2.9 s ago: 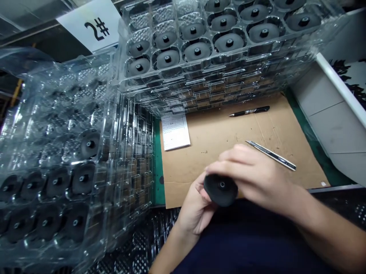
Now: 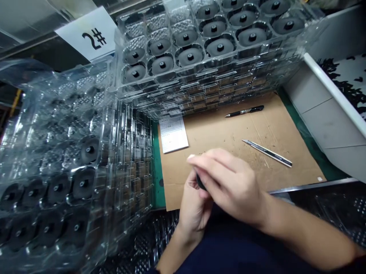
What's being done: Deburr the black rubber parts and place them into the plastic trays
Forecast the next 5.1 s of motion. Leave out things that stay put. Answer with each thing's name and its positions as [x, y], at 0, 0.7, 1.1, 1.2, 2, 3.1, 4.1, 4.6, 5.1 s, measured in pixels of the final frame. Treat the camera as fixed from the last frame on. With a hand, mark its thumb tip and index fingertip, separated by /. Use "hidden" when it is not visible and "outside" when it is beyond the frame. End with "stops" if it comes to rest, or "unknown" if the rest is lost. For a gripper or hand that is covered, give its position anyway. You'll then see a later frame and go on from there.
black rubber disc: [201, 181] [213, 191] [221, 197] [213, 201] [223, 220] outside hidden hidden hidden
cream wedge-shaped pad: [192, 158] [224, 162] [221, 162] [204, 168] [224, 156] [231, 156] stops
left hand: [208, 186]/[202, 163] [196, 201]/[215, 169] [209, 207]/[220, 172] [205, 210]/[213, 174] [233, 267]/[196, 214] [127, 273]/[126, 268] [197, 182]/[196, 168] [200, 172]/[204, 164] [206, 176]/[209, 167]
right hand: [207, 178]/[193, 173] [231, 161]/[221, 156] [239, 183]/[228, 173] [226, 196]/[210, 190] [233, 191]/[226, 183] unknown

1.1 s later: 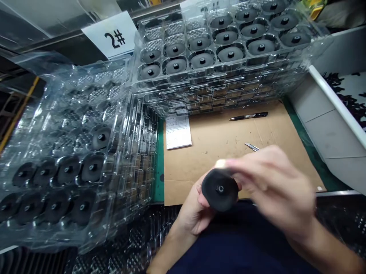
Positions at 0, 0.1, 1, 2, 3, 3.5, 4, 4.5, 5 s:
black rubber disc: [220, 190] [213, 193] [220, 215] [118, 263] hidden hidden hidden hidden hidden
black rubber disc: hidden hidden hidden hidden hidden hidden hidden outside [223, 205]
cream wedge-shaped pad: [222, 164] [205, 168] [225, 159] [232, 159] [232, 159] [232, 159] [232, 159] [232, 159] [241, 159]
left hand: [209, 195]/[221, 168] [205, 198]/[214, 170] [227, 257]/[196, 203] [122, 262]/[120, 257] [197, 179]/[198, 166] [201, 170]/[205, 162] [206, 173]/[210, 166] [267, 231]/[288, 211] [232, 225]/[217, 182]
right hand: [239, 177]/[229, 164] [226, 187]/[212, 179] [232, 190]/[225, 181] unknown

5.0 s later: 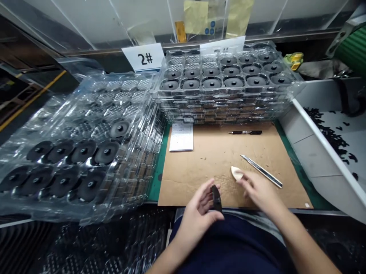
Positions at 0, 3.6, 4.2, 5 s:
black rubber disc: [216, 199] [216, 179] [211, 181] [214, 195]
cream wedge-shaped pad: [237, 174] [195, 200] [222, 180] [204, 188]
left hand: [223, 216]/[213, 180] [209, 185]/[214, 178] [203, 184]/[207, 168] [209, 192]/[214, 174]
right hand: [238, 181]/[234, 174] [222, 183]/[207, 179] [230, 176]/[222, 164] [228, 182]/[214, 179]

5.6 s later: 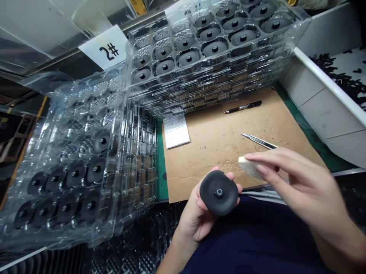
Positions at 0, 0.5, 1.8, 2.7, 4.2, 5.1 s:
black rubber disc: [219, 193] [209, 188] [210, 187] [216, 186] [200, 188] [199, 197]
cream wedge-shaped pad: [250, 167] [204, 174] [216, 197] [226, 167] hidden [189, 201]
left hand: [209, 203]/[220, 171] [200, 193]/[207, 167] [210, 200]/[207, 166] [201, 188]/[215, 167] [211, 201]/[199, 165] unknown
right hand: [253, 174]/[242, 161] [222, 181]/[208, 174] [228, 201]/[211, 196] [229, 166]/[222, 164] unknown

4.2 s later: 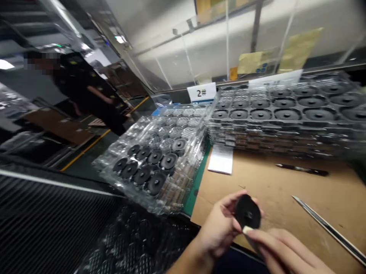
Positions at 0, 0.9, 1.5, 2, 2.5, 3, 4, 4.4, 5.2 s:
black rubber disc: [248, 214] [248, 229] [249, 241] [238, 228] [244, 230] [237, 219] [239, 203] [239, 203] [243, 208]
cream wedge-shaped pad: hidden [237, 215] [269, 205] [263, 222] stops
silver utility knife: [332, 230] [332, 230] [332, 230] [332, 230] [332, 230] [332, 230] [276, 220] [276, 222] [340, 225]

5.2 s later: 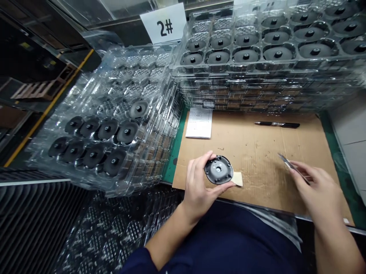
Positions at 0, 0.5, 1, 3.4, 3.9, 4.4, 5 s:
black rubber disc: [218, 170] [204, 186] [107, 109] hidden [116, 107] stops
black rubber disc: hidden hidden hidden hidden hidden [280, 165] [233, 147]
silver utility knife: [295, 169] [307, 173] stops
left hand: [232, 186]/[212, 154] [213, 191]/[195, 191] [108, 96]/[104, 99] unknown
right hand: [291, 170]/[291, 164] [236, 143]/[229, 142] [227, 136]/[220, 139] unknown

